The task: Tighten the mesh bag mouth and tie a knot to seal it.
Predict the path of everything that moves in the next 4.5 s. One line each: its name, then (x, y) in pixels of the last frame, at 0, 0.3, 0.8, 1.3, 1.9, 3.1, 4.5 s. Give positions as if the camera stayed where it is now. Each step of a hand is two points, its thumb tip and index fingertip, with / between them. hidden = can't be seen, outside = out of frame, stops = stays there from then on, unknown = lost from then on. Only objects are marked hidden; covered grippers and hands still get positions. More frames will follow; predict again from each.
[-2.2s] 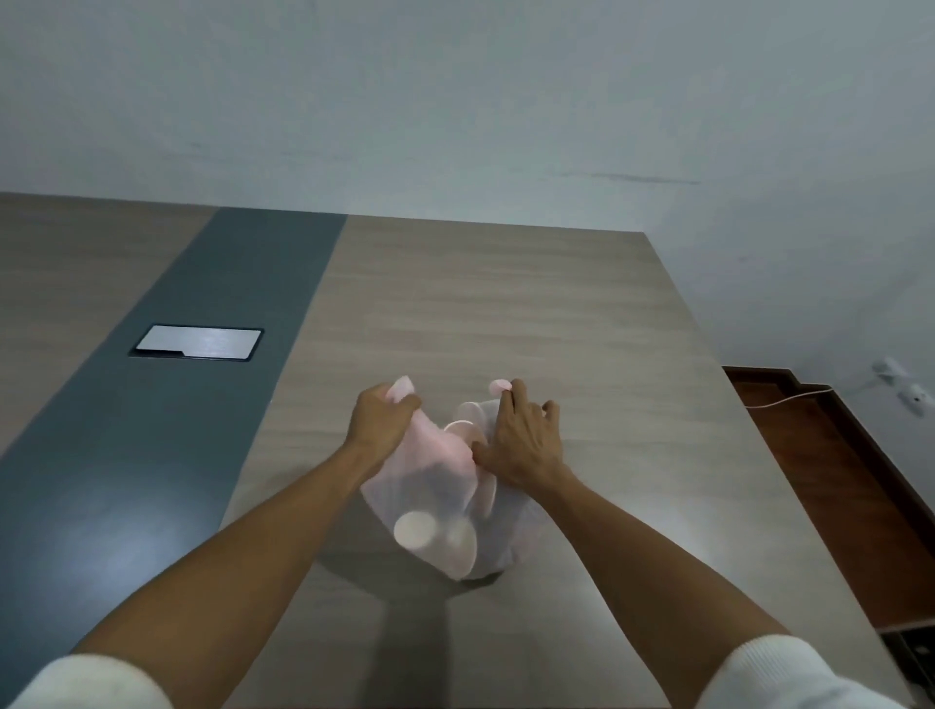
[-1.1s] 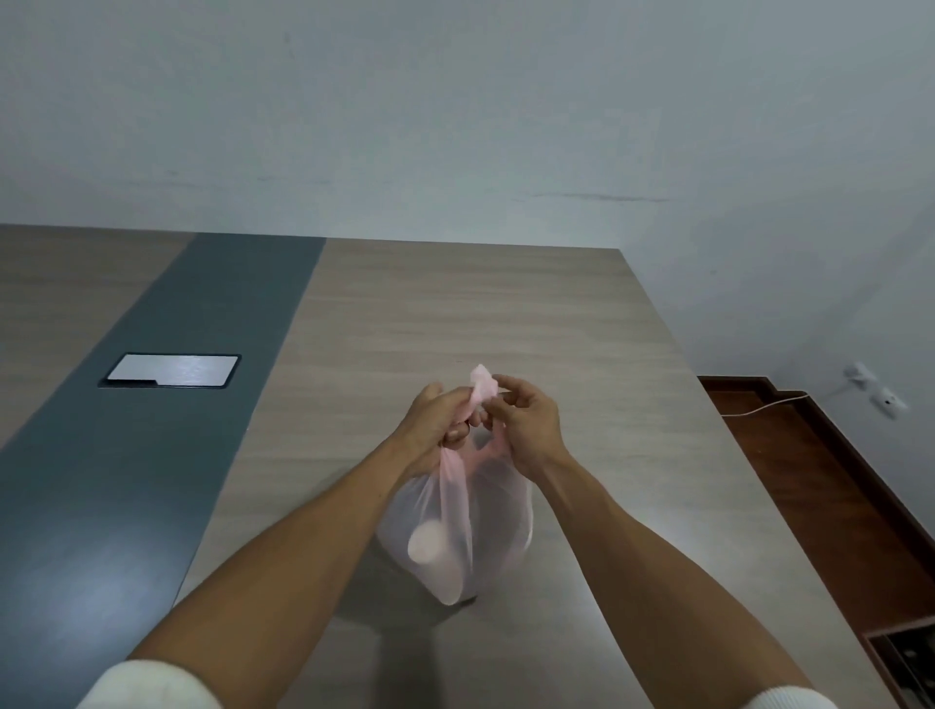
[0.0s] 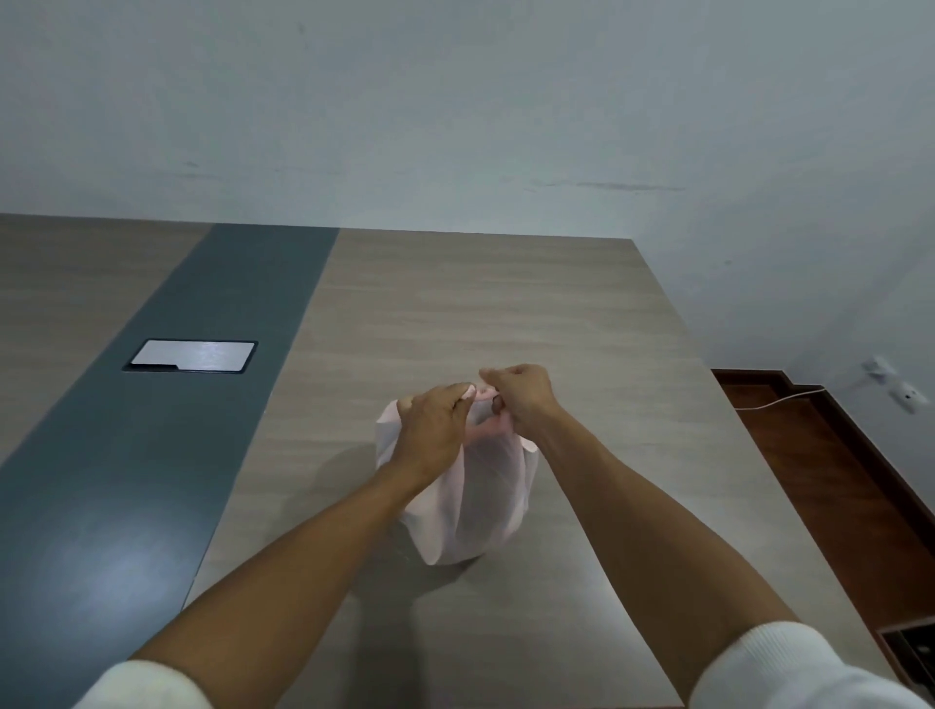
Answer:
pink mesh bag of paper cups: (462, 482) (461, 480) (454, 476) (457, 487) (461, 518) (461, 511) (440, 488)
left hand: (465, 386)/(479, 401) (463, 391)/(469, 408) (408, 387)/(406, 405) (423, 376)/(430, 399) (475, 407)/(487, 421) (469, 421)/(462, 449) (373, 445)/(393, 464)
right hand: (484, 376)/(494, 388) (493, 343)/(501, 402) (502, 449)/(512, 452) (492, 404)/(484, 423) (482, 429)/(474, 415) (500, 378)/(495, 403) (514, 448)/(523, 454)

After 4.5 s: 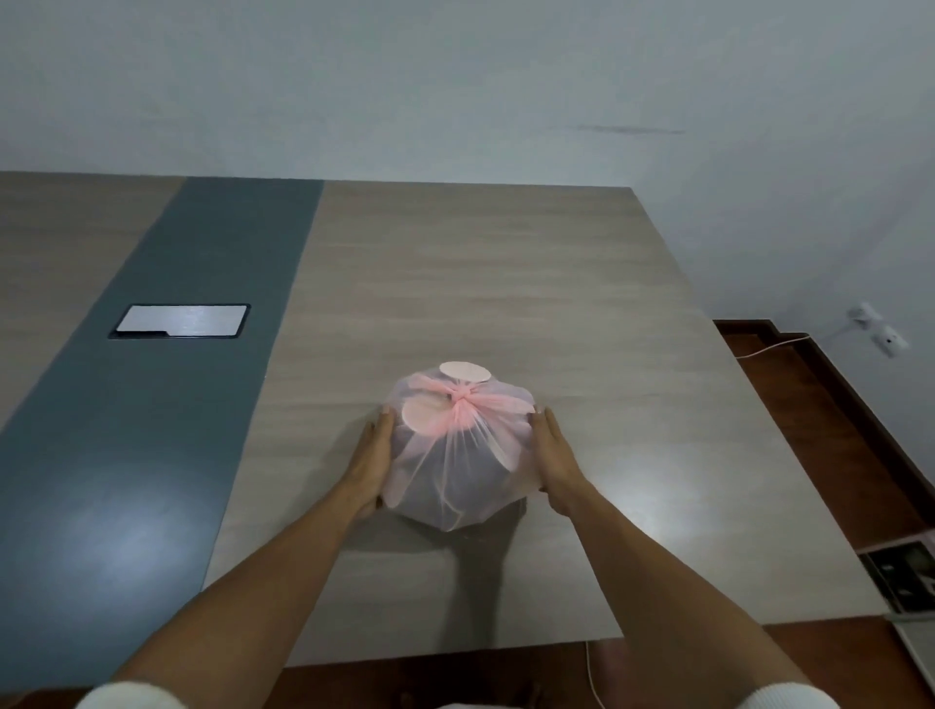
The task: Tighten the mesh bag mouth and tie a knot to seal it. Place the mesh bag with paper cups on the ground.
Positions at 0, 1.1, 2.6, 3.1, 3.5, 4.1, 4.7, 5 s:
pink mesh bag of paper cups: (459, 446) (859, 468) outside outside outside (906, 480) stops
left hand: (390, 406)/(410, 424) (800, 398)/(773, 408) outside outside outside (897, 447)/(876, 454) (881, 462)/(872, 468) (888, 462)/(871, 464)
right hand: (533, 404)/(537, 409) outside/(926, 479) outside outside outside (934, 513)/(926, 520) (916, 521)/(916, 524) (920, 509)/(929, 524)

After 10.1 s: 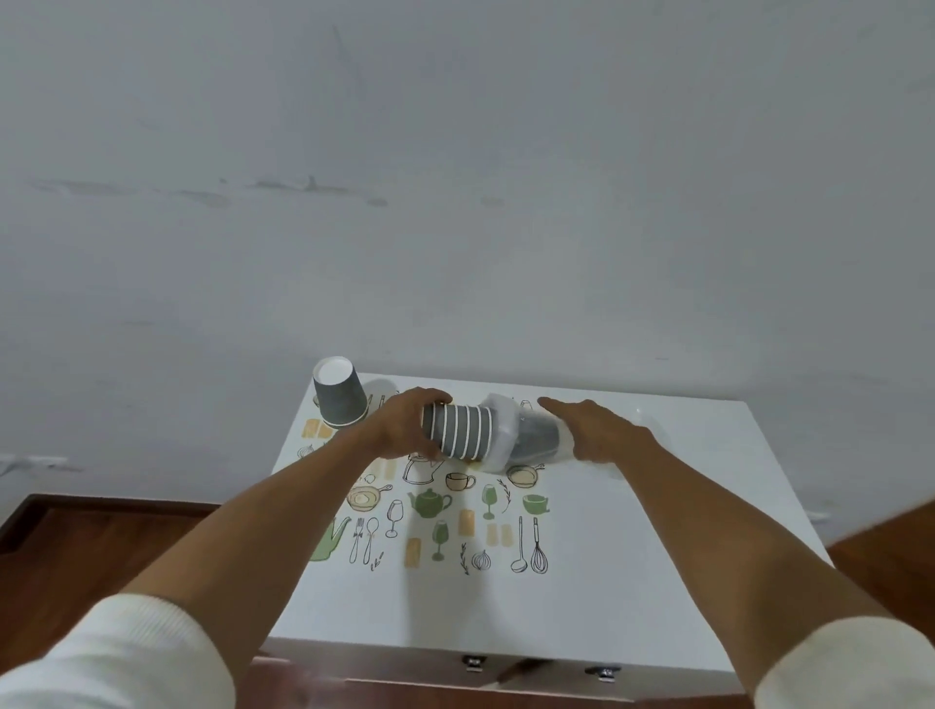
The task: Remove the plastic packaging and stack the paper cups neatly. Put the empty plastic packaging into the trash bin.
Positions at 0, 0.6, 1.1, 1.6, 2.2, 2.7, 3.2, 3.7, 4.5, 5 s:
stack of gray paper cups: (456, 431) (443, 433) (397, 334) (329, 342) (339, 380) stops
stack of gray paper cups: (522, 436) (502, 436) (502, 404) (439, 411) (445, 433) (457, 451) (437, 437) (326, 289) (328, 338) (328, 338)
clear plastic cup packaging: (529, 434) (526, 434) (515, 408) (449, 414) (454, 434) (487, 444) (495, 423) (455, 406) (446, 417) (472, 403)
left hand: (437, 457)/(446, 400) (460, 458)/(454, 421) (416, 347)/(401, 339) (350, 364)/(314, 339) (379, 470)/(361, 456) (420, 491)/(426, 422) (443, 443)/(416, 434) (362, 323)/(313, 291) (400, 444)/(376, 451) (445, 367)/(448, 372)
right hand: (581, 453)/(543, 399) (518, 458)/(501, 411) (494, 440)/(521, 407) (436, 447)/(462, 411) (451, 470)/(453, 420) (515, 463)/(496, 431) (522, 432)/(517, 420) (470, 423)/(486, 392) (464, 433)/(471, 395) (481, 419)/(508, 410)

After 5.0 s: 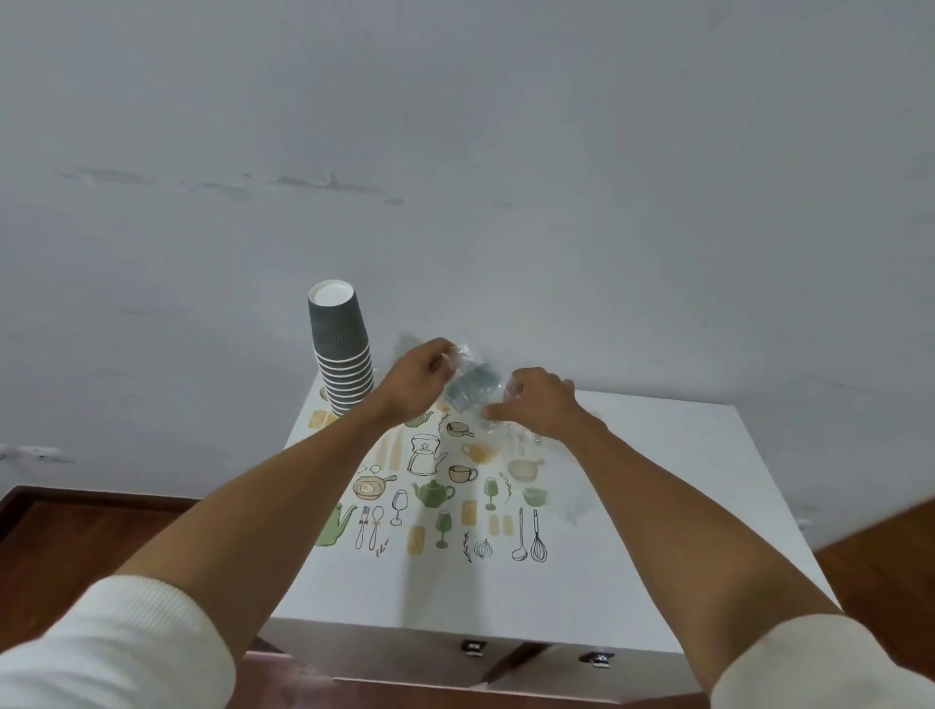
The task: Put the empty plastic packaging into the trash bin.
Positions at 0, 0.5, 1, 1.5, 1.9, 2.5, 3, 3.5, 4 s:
clear plastic cup packaging: (481, 395) (522, 382) (532, 389) (521, 423) (469, 426) (245, 453) (118, 510) (210, 613) (226, 610)
left hand: (454, 361)/(457, 366) (500, 387)/(503, 385) (476, 377)/(493, 370) (505, 417)/(501, 415) (446, 434)/(439, 421) (211, 442)/(202, 448) (82, 551)/(82, 537) (184, 644)/(192, 641) (203, 628)/(207, 621)
right hand: (487, 413)/(512, 404) (529, 373)/(543, 362) (552, 380)/(549, 366) (547, 393)/(539, 386) (479, 420)/(484, 416) (290, 451)/(289, 433) (134, 503)/(174, 486) (237, 592)/(245, 602) (250, 615)/(256, 608)

